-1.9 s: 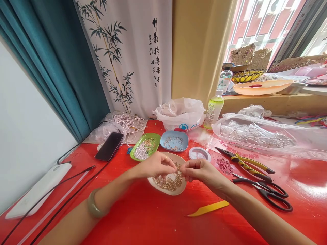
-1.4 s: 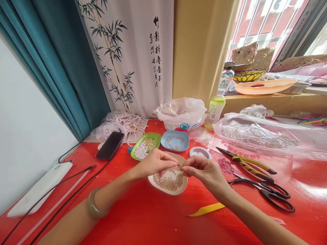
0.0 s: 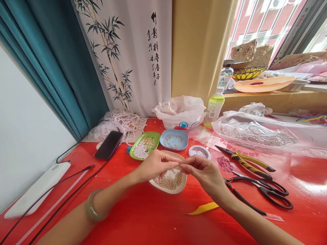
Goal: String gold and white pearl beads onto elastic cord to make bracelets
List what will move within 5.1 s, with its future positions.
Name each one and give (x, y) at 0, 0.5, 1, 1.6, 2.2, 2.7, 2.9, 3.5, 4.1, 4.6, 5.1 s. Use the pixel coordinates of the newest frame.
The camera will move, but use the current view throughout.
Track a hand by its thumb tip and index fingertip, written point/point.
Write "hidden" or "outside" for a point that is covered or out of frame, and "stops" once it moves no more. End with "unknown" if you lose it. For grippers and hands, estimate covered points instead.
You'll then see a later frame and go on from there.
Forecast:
black-handled jewelry pliers: (235, 186) (235, 186) (235, 186) (235, 186) (235, 186) (235, 186) (235, 186) (233, 187) (220, 175) (198, 169) (196, 168)
pearl and gold bead bracelet: (172, 174) hidden hidden hidden hidden hidden hidden (176, 174) (176, 173) (171, 168) (171, 169)
left hand: (179, 164)/(183, 163) (183, 164)/(190, 160) (181, 172)/(186, 164) (182, 171)/(186, 173) (186, 173)/(187, 169) (186, 176)/(189, 176) (186, 173)/(188, 171) (181, 164)/(182, 162) (180, 162)/(183, 160) (175, 154)/(178, 151) (176, 156)/(179, 153)
right hand: (182, 165)/(182, 166) (185, 162)/(187, 161) (182, 165)/(184, 165) (183, 163)/(185, 167) (187, 162)/(190, 169) (187, 164)/(189, 173) (190, 156)/(193, 163) (235, 200)/(233, 177) (215, 177)/(212, 171) (195, 169)/(188, 167) (199, 180)/(187, 170)

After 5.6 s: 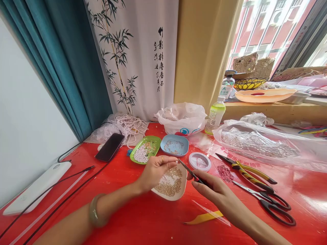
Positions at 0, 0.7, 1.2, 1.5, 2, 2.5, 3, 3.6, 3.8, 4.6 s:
right hand: (192, 181)/(185, 178) (196, 181)/(191, 172) (199, 178)/(185, 182) (198, 178)/(185, 180) (199, 179)/(191, 188) (196, 185)/(189, 179) (196, 183)/(189, 170) (198, 183)/(191, 174) stops

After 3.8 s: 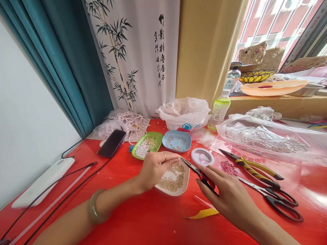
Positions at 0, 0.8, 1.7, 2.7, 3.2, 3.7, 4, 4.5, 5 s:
black-handled jewelry pliers: (200, 174) (200, 175) (200, 176) (196, 180) (196, 182) (198, 179) (201, 176) stops
left hand: (178, 160)/(183, 157) (177, 161)/(183, 158) (179, 163)/(183, 157) (177, 164)/(180, 162) (179, 167)/(181, 169) (181, 163)/(184, 159) (180, 162)/(183, 156) (179, 162)/(184, 157) (179, 163)/(185, 158)
right hand: (201, 179)/(193, 170) (201, 179)/(194, 172) (200, 181)/(200, 187) (194, 184)/(198, 197) (195, 188)/(194, 193) (195, 185)/(193, 187) (200, 182)/(194, 171) (202, 181)/(196, 169) (203, 182)/(196, 173)

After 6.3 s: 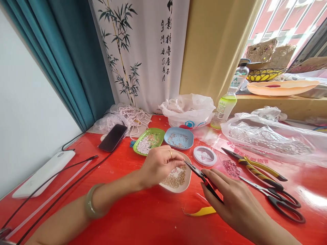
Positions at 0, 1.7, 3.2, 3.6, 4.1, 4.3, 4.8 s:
black-handled jewelry pliers: (203, 178) (210, 179) stops
pearl and gold bead bracelet: hidden (190, 207) (184, 203) (182, 205) (183, 202) (183, 203) (189, 206)
left hand: (184, 163)/(186, 163) (171, 223)/(179, 213) (192, 199)/(191, 197) (192, 201)/(190, 198) (193, 201)/(191, 197) (193, 200)/(192, 198) (185, 181)/(186, 179)
right hand: (205, 184)/(198, 176) (202, 208)/(197, 218) (179, 133)/(175, 135) (177, 134)/(177, 138) (180, 136)/(179, 137) (185, 140)/(184, 141) (194, 164)/(199, 167)

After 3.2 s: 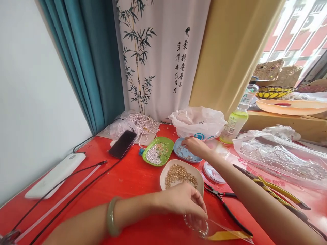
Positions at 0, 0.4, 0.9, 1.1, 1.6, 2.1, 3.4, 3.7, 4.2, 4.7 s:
pearl and gold bead bracelet: (196, 223) (195, 226) (195, 223) (196, 223) (202, 228) stops
left hand: (208, 220)/(205, 218) (208, 223)/(205, 219) (209, 223)/(206, 218) (210, 223)/(207, 219) (200, 199)/(199, 196) (160, 150)/(161, 149) (211, 187)/(208, 184) (211, 188)/(208, 185) (212, 193)/(208, 189) (211, 194)/(209, 193)
right hand: (188, 146)/(184, 147) (186, 146)/(186, 150) (190, 148)/(189, 149) (195, 153)/(194, 154) (209, 181)/(214, 185) (212, 185)/(217, 188) (214, 195)/(215, 198) (213, 195)/(214, 199) (212, 195)/(215, 194) (216, 197)/(210, 194)

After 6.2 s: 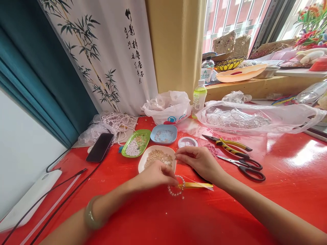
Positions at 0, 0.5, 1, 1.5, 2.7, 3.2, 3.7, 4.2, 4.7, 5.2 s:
black-handled jewelry pliers: (196, 175) (196, 175) (196, 175) (196, 175) (196, 175) (196, 175) (196, 175) (196, 175) (196, 175) (194, 166)
pearl and gold bead bracelet: (176, 186) (171, 176) (163, 175) (158, 176) (157, 176) (159, 177) (159, 167) (157, 171) (155, 173) (153, 175)
left hand: (178, 183)/(177, 185) (173, 164)/(173, 164) (170, 159)/(168, 157) (169, 157)/(168, 155) (170, 158)/(169, 157) (171, 159)/(173, 157) (173, 165)/(179, 161) (173, 167)/(179, 162) (176, 164)/(182, 159) (169, 153)/(171, 152)
right hand: (177, 157)/(174, 159) (176, 155)/(175, 160) (177, 154)/(175, 159) (176, 157)/(174, 159) (171, 161)/(171, 161) (173, 161)/(174, 159) (172, 160)/(173, 159) (172, 161)/(175, 162) (174, 154)/(177, 159) (197, 175)/(194, 159)

